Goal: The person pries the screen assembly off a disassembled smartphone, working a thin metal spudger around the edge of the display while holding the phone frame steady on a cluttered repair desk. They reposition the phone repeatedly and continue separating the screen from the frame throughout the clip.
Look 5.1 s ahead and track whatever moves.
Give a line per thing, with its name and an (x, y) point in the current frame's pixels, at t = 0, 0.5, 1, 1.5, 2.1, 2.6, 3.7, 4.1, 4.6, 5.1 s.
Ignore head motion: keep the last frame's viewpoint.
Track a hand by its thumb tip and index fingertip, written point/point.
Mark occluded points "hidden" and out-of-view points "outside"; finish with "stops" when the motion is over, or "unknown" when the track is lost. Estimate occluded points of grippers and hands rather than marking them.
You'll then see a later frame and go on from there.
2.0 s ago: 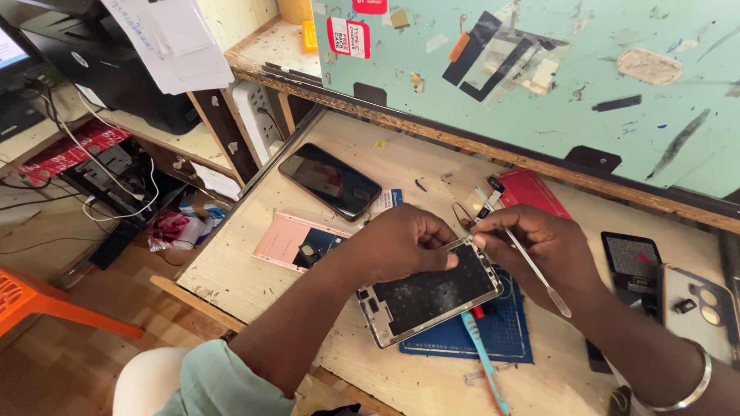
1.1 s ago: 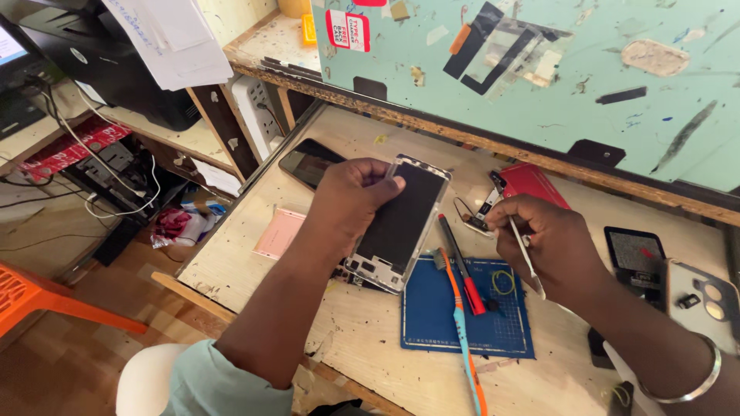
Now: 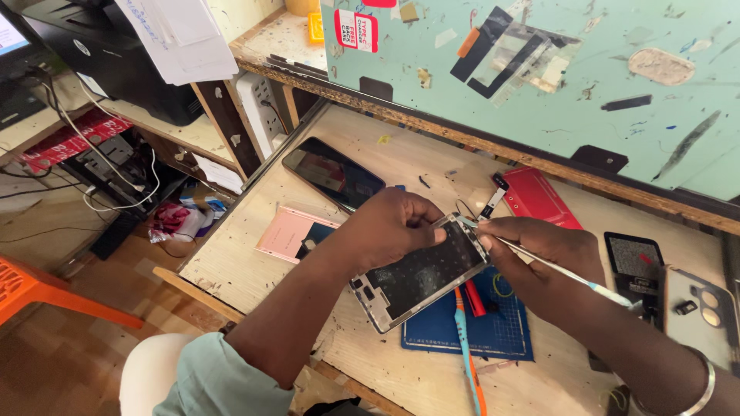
smartphone frame with black screen panel: (419, 273) (416, 282) (415, 272) (407, 236) (408, 238) (407, 246) (410, 253) (416, 272) (414, 284) (415, 290)
thin metal spudger: (548, 263) (545, 252) (553, 222) (510, 211) (523, 208) (520, 219) (527, 239) (550, 243) (549, 256) (546, 265)
left hand: (441, 239)/(444, 233) (443, 250)/(448, 245) (439, 239)/(444, 235) (414, 199)/(415, 195) (417, 203)/(420, 200) (419, 209)/(421, 205) (429, 218)/(430, 213) (436, 242)/(446, 235) (438, 256)/(448, 250) (441, 259)/(446, 257)
right hand: (486, 243)/(482, 226) (486, 252)/(477, 235) (510, 229)/(497, 219) (529, 248)/(510, 216) (539, 244)/(524, 212) (556, 220)/(527, 209) (501, 241)/(501, 229) (498, 239)/(498, 224) (488, 255)/(494, 244) (483, 262)/(487, 248)

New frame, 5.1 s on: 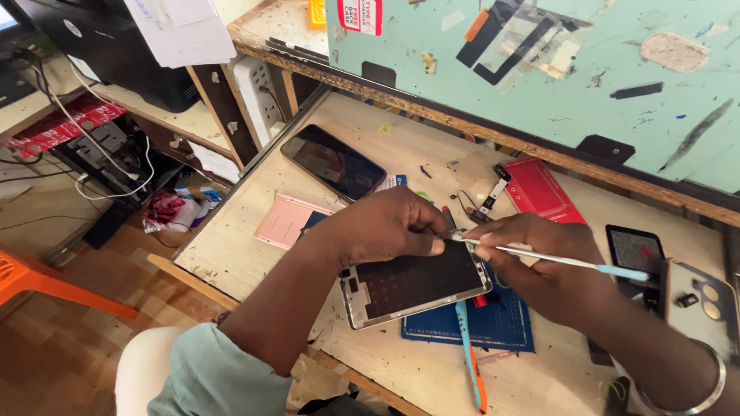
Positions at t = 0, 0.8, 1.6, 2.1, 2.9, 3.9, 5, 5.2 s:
smartphone frame with black screen panel: (415, 281) (431, 277) (341, 284) (344, 278) (341, 279) (348, 312) (342, 352) (343, 350)
thin metal spudger: (548, 257) (554, 249) (530, 275) (493, 310) (487, 322) (497, 321) (495, 308) (496, 315)
left hand: (441, 250)/(446, 248) (445, 238)/(461, 222) (340, 284)/(300, 227) (341, 278)/(294, 230) (336, 273)/(292, 227) (313, 294)/(310, 276) (335, 400)/(323, 318) (342, 404)/(325, 316)
right hand: (485, 253)/(488, 239) (489, 235)/(480, 219) (478, 260)/(475, 248) (458, 312)/(455, 299) (451, 320)/(451, 307) (467, 324)/(468, 310) (469, 323)/(456, 308) (465, 336)/(456, 320)

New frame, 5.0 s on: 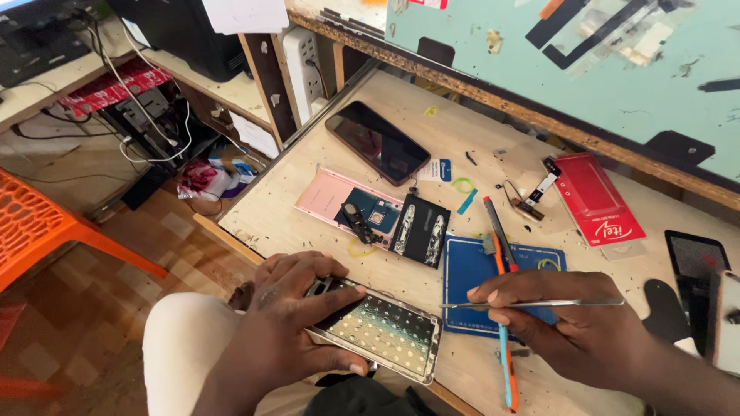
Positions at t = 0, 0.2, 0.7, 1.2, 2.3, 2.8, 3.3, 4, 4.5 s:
smartphone frame with black screen panel: (372, 329) (374, 328) (375, 325) (371, 323) (389, 303) (387, 301) (388, 301) stops
thin metal spudger: (533, 304) (533, 311) (536, 322) (524, 322) (500, 270) (496, 281) (494, 289) (485, 297) (497, 298)
left hand: (363, 375)/(356, 294) (370, 379)/(358, 292) (372, 374)/(357, 293) (363, 365)/(357, 292) (389, 342)/(388, 281) stops
right hand: (504, 316)/(492, 300) (498, 328)/(490, 311) (502, 333)/(499, 312) (486, 331)/(495, 314) (468, 282)/(461, 273) (466, 290)/(458, 280) (459, 297)/(456, 288) (456, 301)/(448, 290) (461, 301)/(457, 291)

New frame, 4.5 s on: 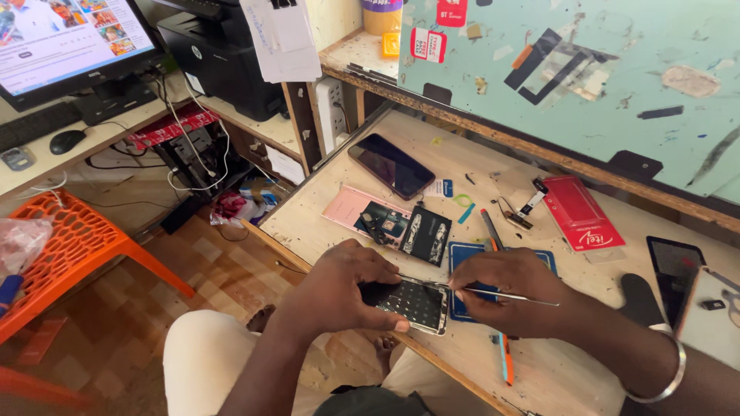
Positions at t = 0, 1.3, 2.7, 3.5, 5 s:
right hand: (462, 298)/(458, 288) (454, 296)/(452, 286) (462, 305)/(456, 297) (471, 308)/(465, 299) (475, 309)/(469, 299)

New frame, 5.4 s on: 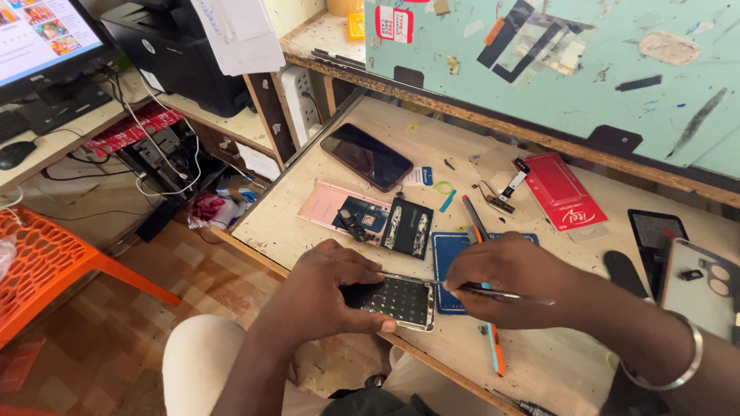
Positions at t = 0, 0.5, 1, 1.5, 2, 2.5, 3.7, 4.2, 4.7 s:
thin metal spudger: (489, 292) (502, 293) (493, 282) (499, 288) (492, 289) (477, 285) (466, 284) (471, 289) (474, 289)
left hand: (385, 334)/(378, 278) (388, 333)/(380, 278) (387, 335)/(379, 278) (387, 336)/(379, 278) (388, 336)/(379, 278) (385, 335)/(378, 280) (384, 338)/(378, 281) (385, 337)/(378, 280) (372, 342)/(371, 280)
right hand: (463, 300)/(456, 290) (468, 301)/(461, 291) (461, 292)/(449, 280) (455, 296)/(445, 287) (451, 294)/(439, 285) (445, 291)/(436, 284) (437, 291)/(427, 284) (443, 291)/(427, 286) (437, 291)/(425, 286)

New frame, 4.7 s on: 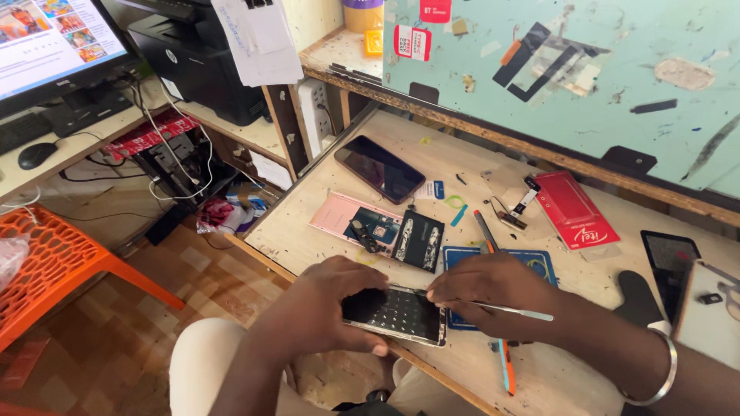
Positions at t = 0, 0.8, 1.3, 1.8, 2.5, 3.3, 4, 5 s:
smartphone frame with black screen panel: (392, 313) (408, 320) (408, 320) (404, 323) (403, 321) (410, 322) (423, 327) (420, 323)
thin metal spudger: (483, 305) (521, 320) (515, 317) (507, 314) (512, 314) (495, 309) (515, 312) (498, 315)
blue cutting mat: (501, 290) (513, 290) (514, 290) (514, 290) (514, 290) (518, 290) (527, 290) (530, 291)
blue and orange toothbrush: (503, 344) (529, 355) (528, 355) (528, 355) (528, 355) (527, 350) (541, 356) (542, 356)
red and black pen: (486, 232) (496, 235) (497, 234) (497, 234) (497, 234) (497, 234) (505, 235) (521, 250)
left hand: (380, 354)/(380, 292) (353, 326)/(376, 305) (374, 338)/(386, 304) (384, 356)/(381, 306) (403, 361)/(381, 305) (408, 363)/(386, 308) (422, 367)/(397, 311) (422, 362)/(393, 311)
right hand: (445, 306)/(434, 300) (468, 320)/(457, 313) (463, 318)/(450, 308) (459, 317)/(447, 308) (481, 310)/(454, 308) (454, 308)/(443, 304) (465, 310)/(453, 309) (456, 307)/(446, 306)

